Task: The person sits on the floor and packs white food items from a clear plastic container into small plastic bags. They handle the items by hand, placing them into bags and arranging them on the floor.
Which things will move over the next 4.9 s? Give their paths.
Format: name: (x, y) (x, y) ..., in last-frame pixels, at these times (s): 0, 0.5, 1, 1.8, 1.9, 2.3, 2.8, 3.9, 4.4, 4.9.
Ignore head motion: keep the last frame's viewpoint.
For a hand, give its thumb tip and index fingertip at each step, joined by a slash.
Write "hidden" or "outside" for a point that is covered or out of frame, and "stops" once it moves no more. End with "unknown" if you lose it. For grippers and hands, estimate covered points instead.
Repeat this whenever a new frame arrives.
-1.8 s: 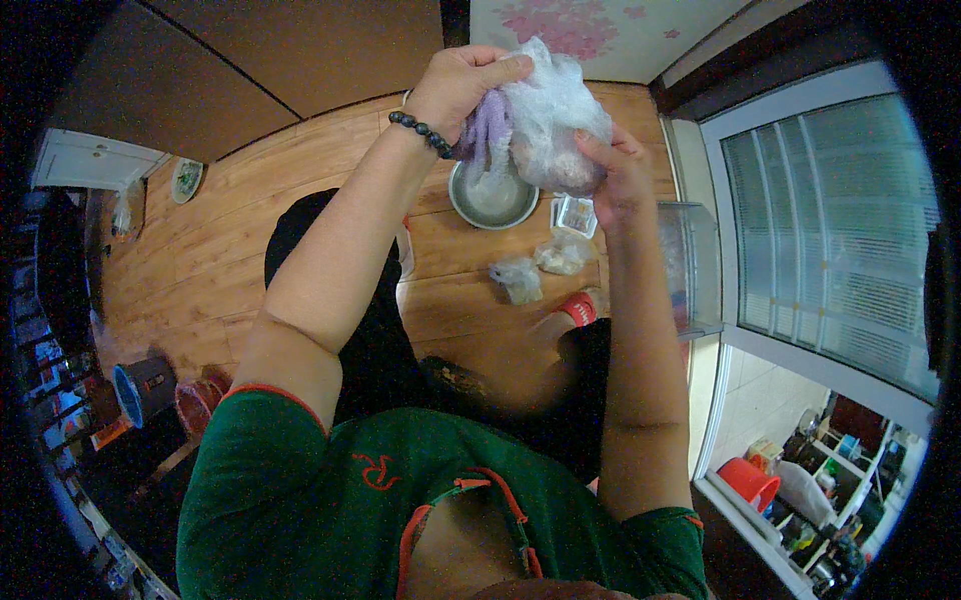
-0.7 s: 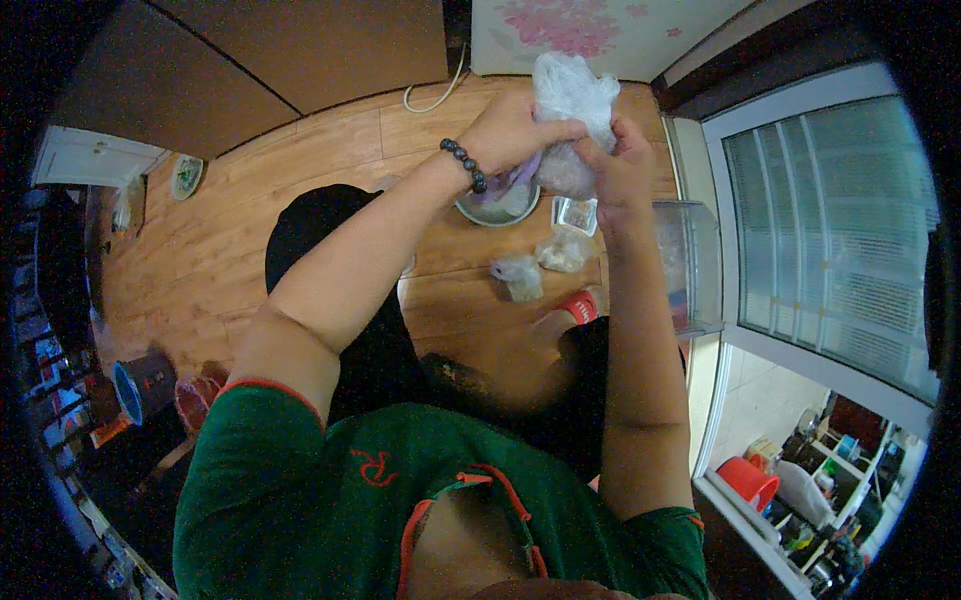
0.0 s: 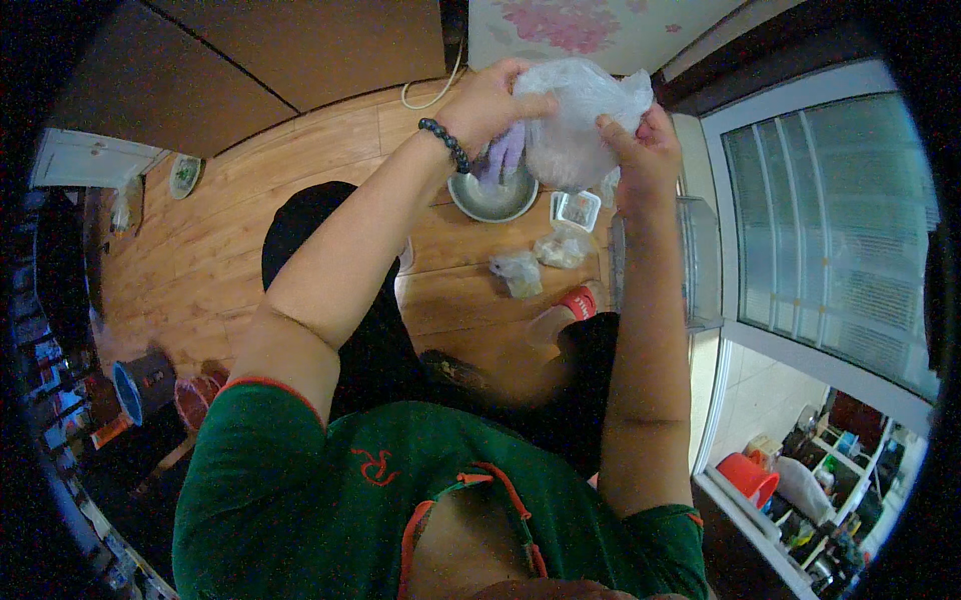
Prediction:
translucent plastic bag of food: (574, 127) (570, 141) (583, 150) (570, 143) (565, 144) (566, 147) (569, 174) (528, 141) (529, 143) (497, 114)
purple and white cloth: (503, 153) (523, 172) (522, 164) (514, 146) (509, 143) (506, 164) (515, 188) (496, 155) (487, 150) (464, 133)
left hand: (556, 102)/(551, 81) (579, 108)/(584, 101) (577, 118)/(585, 99) (538, 79)/(541, 88) (538, 78)/(543, 81) (554, 101)/(554, 113) (586, 140)/(583, 153) (544, 98)/(540, 115) (537, 90)/(528, 106) (510, 67)/(507, 88)
right hand: (606, 117)/(618, 95) (583, 130)/(605, 98) (600, 111)/(600, 101) (641, 116)/(640, 123) (639, 115)/(633, 119) (604, 115)/(595, 109) (580, 121)/(578, 114) (600, 125)/(596, 125) (581, 115)/(587, 107) (566, 100)/(563, 99)

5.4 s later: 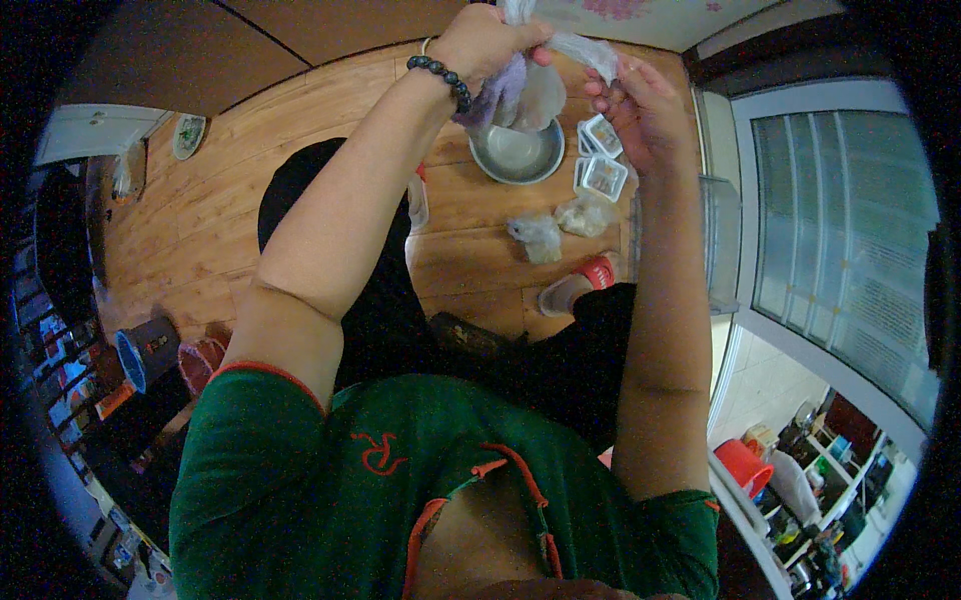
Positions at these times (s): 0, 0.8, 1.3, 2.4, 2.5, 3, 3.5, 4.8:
translucent plastic bag of food: (539, 85) (556, 105) (544, 88) (538, 87) (541, 89) (543, 95) (529, 76) (539, 94)
purple and white cloth: (497, 94) (515, 113) (511, 104) (500, 101) (505, 103) (505, 102) (491, 90) (499, 102)
left hand: (549, 31)/(542, 46) (575, 58)/(566, 70) (563, 45)/(558, 57) (556, 38)/(547, 53) (556, 44)/(549, 57) (553, 42)/(546, 60) (534, 21)/(528, 39) (549, 44)/(545, 58)
right hand: (620, 64)/(609, 65) (625, 54)/(614, 72) (609, 70)/(602, 60) (625, 66)/(620, 60) (617, 67)/(617, 64) (601, 67)/(604, 65) (604, 68)/(605, 64) (575, 63)/(582, 51)

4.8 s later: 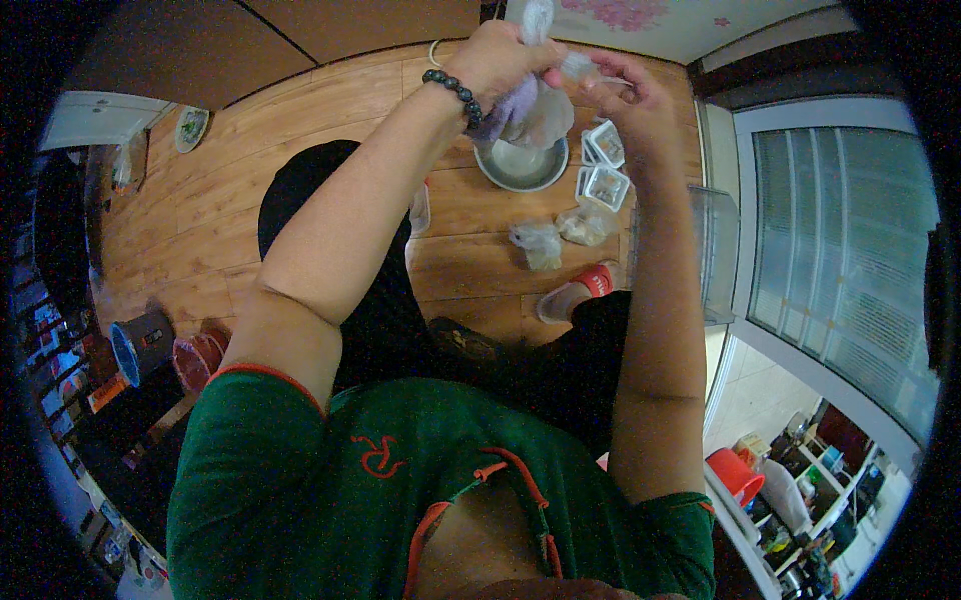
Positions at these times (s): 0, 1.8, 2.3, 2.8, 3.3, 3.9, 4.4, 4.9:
translucent plastic bag of food: (551, 105) (554, 130) (548, 118) (557, 126) (562, 117) (565, 114) (545, 93) (539, 97)
left hand: (563, 56)/(558, 70) (581, 77)/(569, 88) (569, 71)/(564, 82) (578, 71)/(570, 87) (579, 72)/(564, 88) (573, 66)/(563, 80) (554, 47)/(545, 62) (550, 43)/(550, 49)
right hand: (588, 77)/(595, 65) (584, 86)/(577, 77) (610, 77)/(595, 74) (588, 89)/(586, 79) (578, 91)/(582, 81) (590, 98)/(596, 100) (591, 95)/(596, 82) (614, 98)/(614, 90)

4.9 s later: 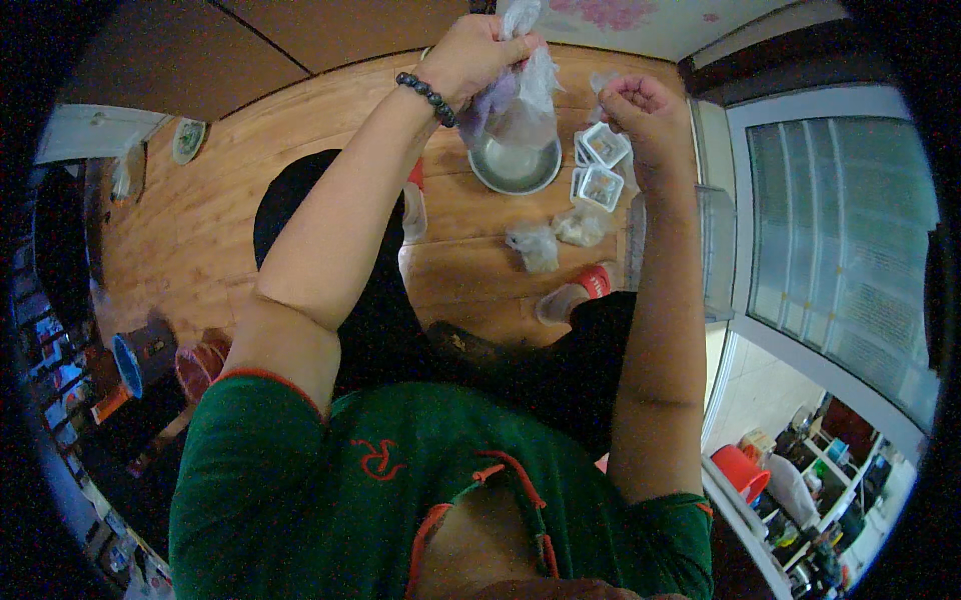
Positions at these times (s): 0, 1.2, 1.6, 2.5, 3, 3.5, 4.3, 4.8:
translucent plastic bag of food: (527, 99) (561, 141) (530, 136) (545, 130) (577, 111) (582, 118) (656, 121) (648, 151)
purple and white cloth: (485, 108) (509, 125) hidden hidden (514, 116) (533, 121) (516, 101) (543, 134)
left hand: (536, 44)/(536, 51) (566, 87)/(566, 77) (557, 74)/(554, 58) (566, 79)/(565, 72) (568, 75)/(564, 65) (584, 56)/(582, 58) (549, 39)/(556, 41) (567, 81)/(567, 87)
right hand: (601, 96)/(602, 89) (579, 100)/(583, 96) (571, 95)/(575, 93) (589, 93)/(583, 89) (631, 100)/(639, 95) (587, 102)/(608, 85) (684, 113)/(685, 113) (645, 197)/(648, 189)

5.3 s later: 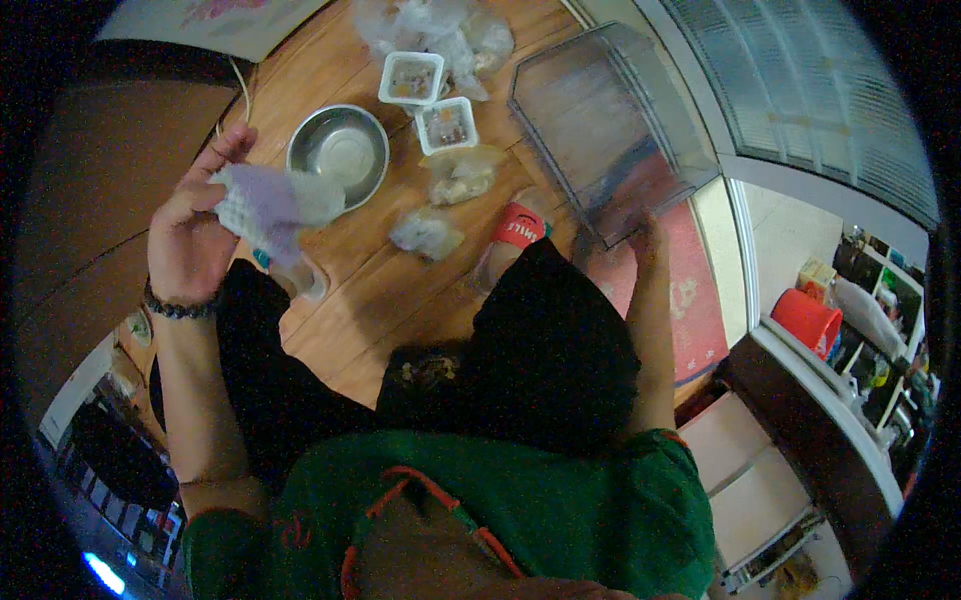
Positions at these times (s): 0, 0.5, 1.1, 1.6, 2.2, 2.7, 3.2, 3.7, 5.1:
purple and white cloth: (270, 206) (263, 149) (223, 167) (235, 161) (227, 165) (181, 190) (68, 302) (222, 174) (243, 320)
clear plastic drawer container: (608, 132) (617, 136) (653, 199) (648, 211) (642, 205) (648, 199) (744, 493) (541, 50) (708, 231)
round metal basin: (338, 156) (338, 156) (338, 156) (338, 156) (338, 156) (338, 156) (338, 156) (338, 156) (278, 220)
left hand: (211, 175)/(248, 129) (192, 146)/(225, 122) (168, 150)/(198, 126) (183, 139)/(217, 118) (175, 150)/(204, 123) (117, 161)/(144, 148) unknown
right hand: (644, 208)/(640, 209) (656, 214)/(652, 213) (655, 285)/(647, 281) (638, 288)/(631, 290) (655, 279)/(647, 280) (701, 271)/(694, 265) (805, 220)/(797, 215) (767, 118)/(766, 121) (821, 369)/(806, 386)

